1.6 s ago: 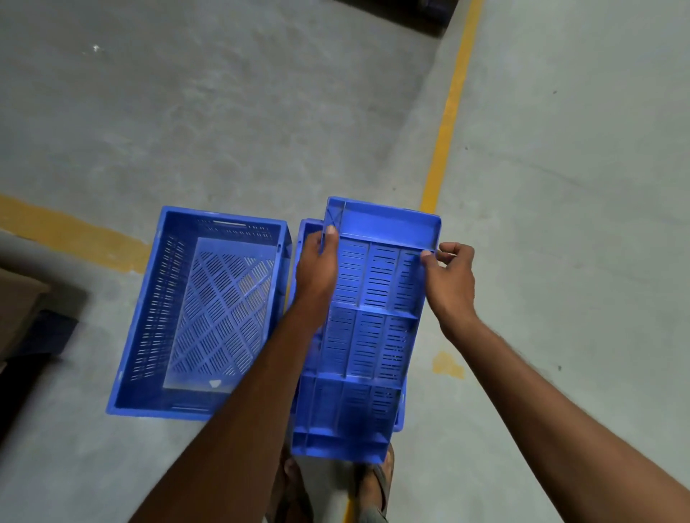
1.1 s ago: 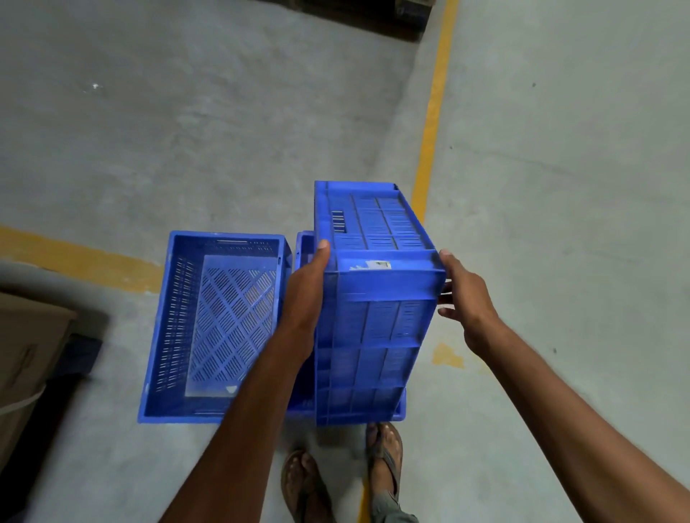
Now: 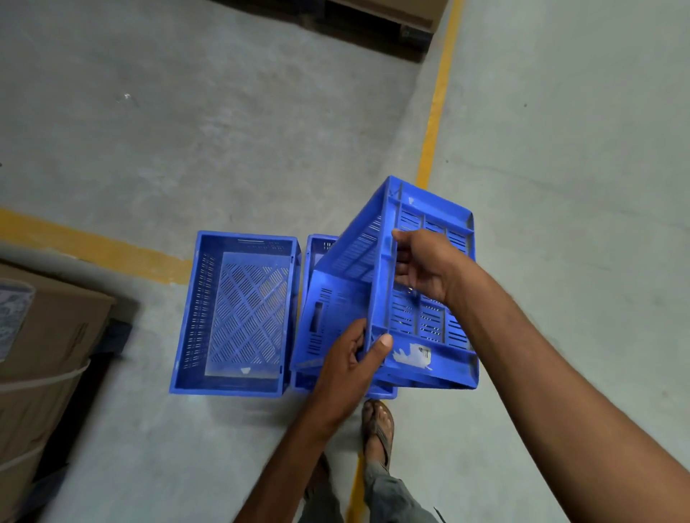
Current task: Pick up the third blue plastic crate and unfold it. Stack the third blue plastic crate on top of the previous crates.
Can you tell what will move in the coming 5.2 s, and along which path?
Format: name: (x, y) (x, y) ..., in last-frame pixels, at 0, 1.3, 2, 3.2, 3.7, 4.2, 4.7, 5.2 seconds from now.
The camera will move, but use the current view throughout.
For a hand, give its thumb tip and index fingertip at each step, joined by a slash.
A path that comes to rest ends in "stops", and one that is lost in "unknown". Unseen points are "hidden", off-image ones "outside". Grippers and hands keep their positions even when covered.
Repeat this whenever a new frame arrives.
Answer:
blue plastic crate with lattice bottom: (383, 291) outside outside outside hidden hidden hidden hidden
left hand: (390, 336)/(388, 340) (251, 362)/(301, 383) (183, 382)/(220, 431) outside unknown

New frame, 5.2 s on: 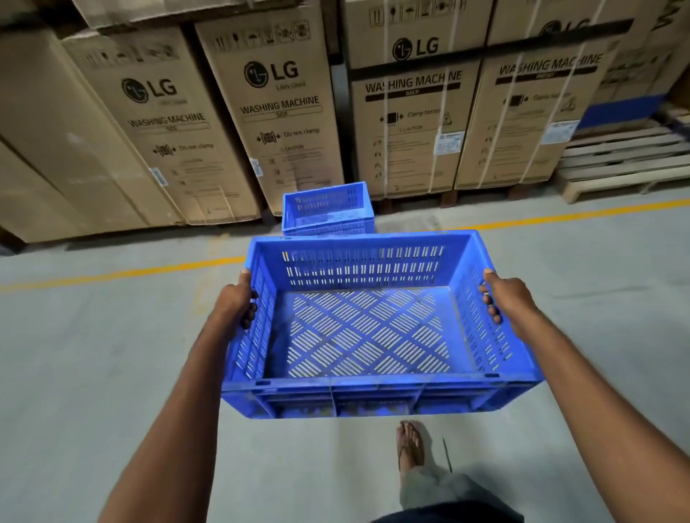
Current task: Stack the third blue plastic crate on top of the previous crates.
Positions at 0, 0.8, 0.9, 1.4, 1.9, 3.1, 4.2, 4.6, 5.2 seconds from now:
blue plastic crate with lattice bottom: (372, 326) (328, 206) (323, 199) (317, 179) (319, 183) (323, 183) (320, 185) (322, 191) (323, 194)
left hand: (246, 267)/(256, 297) (249, 179)/(256, 201) (248, 174)/(254, 194) (260, 170)/(263, 184) (269, 170)/(272, 185) (276, 171)/(275, 181) (315, 198)/(305, 195) stops
right hand: (485, 270)/(480, 290) (398, 170)/(398, 195) (388, 165)/(390, 184) (368, 155)/(372, 168) (362, 160)/(367, 173) (361, 159)/(371, 168) (334, 195)/(336, 189) stops

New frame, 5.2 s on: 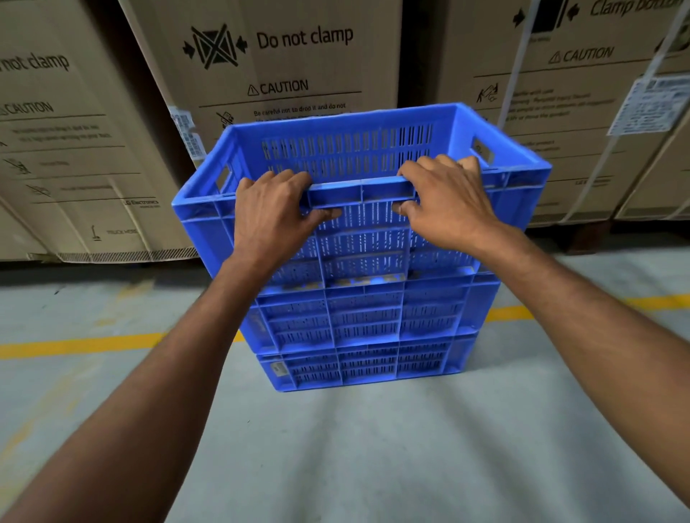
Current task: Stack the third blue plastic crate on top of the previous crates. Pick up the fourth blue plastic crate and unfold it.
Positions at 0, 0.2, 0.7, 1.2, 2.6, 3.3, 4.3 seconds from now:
blue plastic crate with lattice bottom: (361, 196) (361, 194) (347, 118) hidden hidden hidden hidden
left hand: (341, 211)/(302, 203) (339, 212)/(301, 203) (324, 214)/(306, 187) outside unknown
right hand: (395, 202)/(407, 183) (399, 205)/(410, 183) (404, 213)/(405, 179) outside unknown

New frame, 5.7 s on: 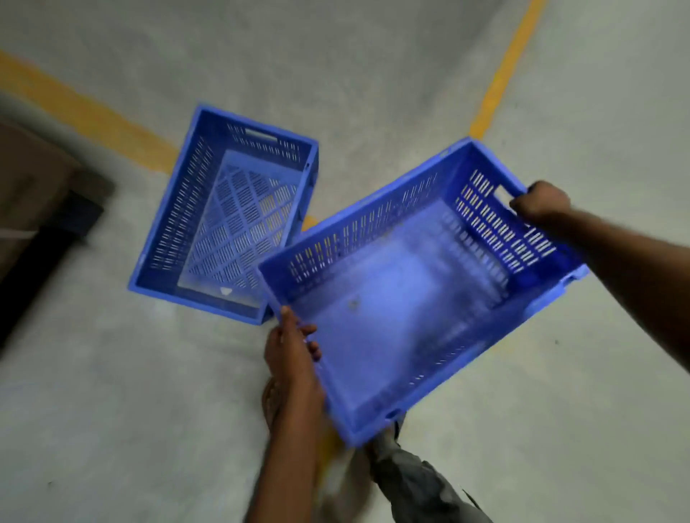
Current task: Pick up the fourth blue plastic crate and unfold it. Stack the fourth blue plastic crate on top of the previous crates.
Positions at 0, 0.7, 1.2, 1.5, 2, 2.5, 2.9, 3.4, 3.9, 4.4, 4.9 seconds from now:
blue plastic crate with solid bottom: (415, 286) (431, 445) outside outside hidden hidden hidden hidden outside outside outside
left hand: (281, 307)/(298, 323) (116, 202)/(100, 292) unknown
right hand: (516, 211)/(524, 213) outside unknown

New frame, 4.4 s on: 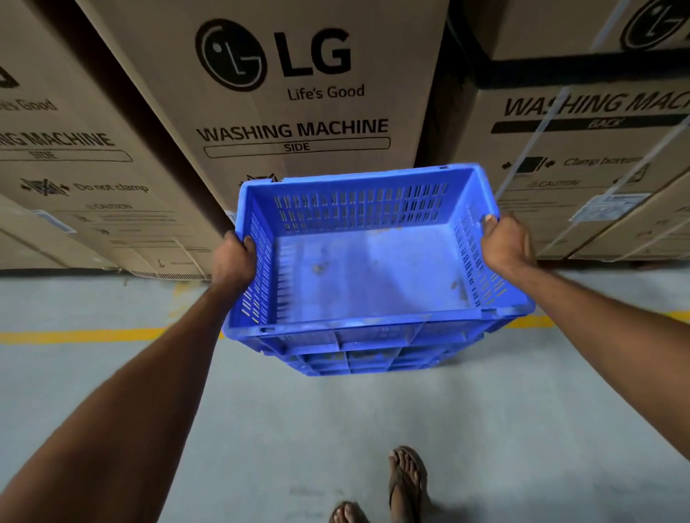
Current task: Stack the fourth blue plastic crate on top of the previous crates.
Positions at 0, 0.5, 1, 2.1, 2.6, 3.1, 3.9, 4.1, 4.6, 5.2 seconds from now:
blue plastic crate with solid bottom: (372, 262) (363, 242) (364, 239) (368, 248) (370, 253) (368, 254) (368, 254) (370, 260) stops
left hand: (245, 237)/(237, 246) (247, 216)/(240, 230) (320, 269)/(312, 268) (264, 285)/(239, 281) (247, 283)/(242, 290) (244, 287)/(241, 298) (249, 284)/(251, 296) (250, 300)/(238, 301) outside/(248, 493) unknown
right hand: (493, 215)/(497, 225) (475, 204)/(482, 209) (420, 280)/(412, 265) (491, 274)/(506, 245) (509, 282)/(516, 250) (507, 287)/(519, 251) (510, 286)/(521, 251) (505, 299)/(512, 272) (491, 495)/(488, 464) outside

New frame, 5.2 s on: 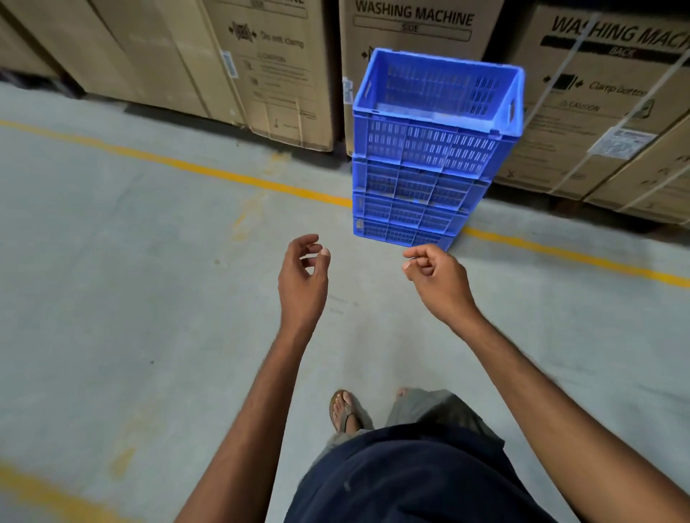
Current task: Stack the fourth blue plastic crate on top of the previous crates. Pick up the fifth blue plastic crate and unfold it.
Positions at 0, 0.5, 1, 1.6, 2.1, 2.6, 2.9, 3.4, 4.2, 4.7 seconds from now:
left hand: (322, 256)/(318, 243) outside/(235, 505) outside outside outside outside outside outside outside unknown
right hand: (406, 269)/(403, 261) (318, 476)/(311, 463) outside outside outside outside outside outside outside outside

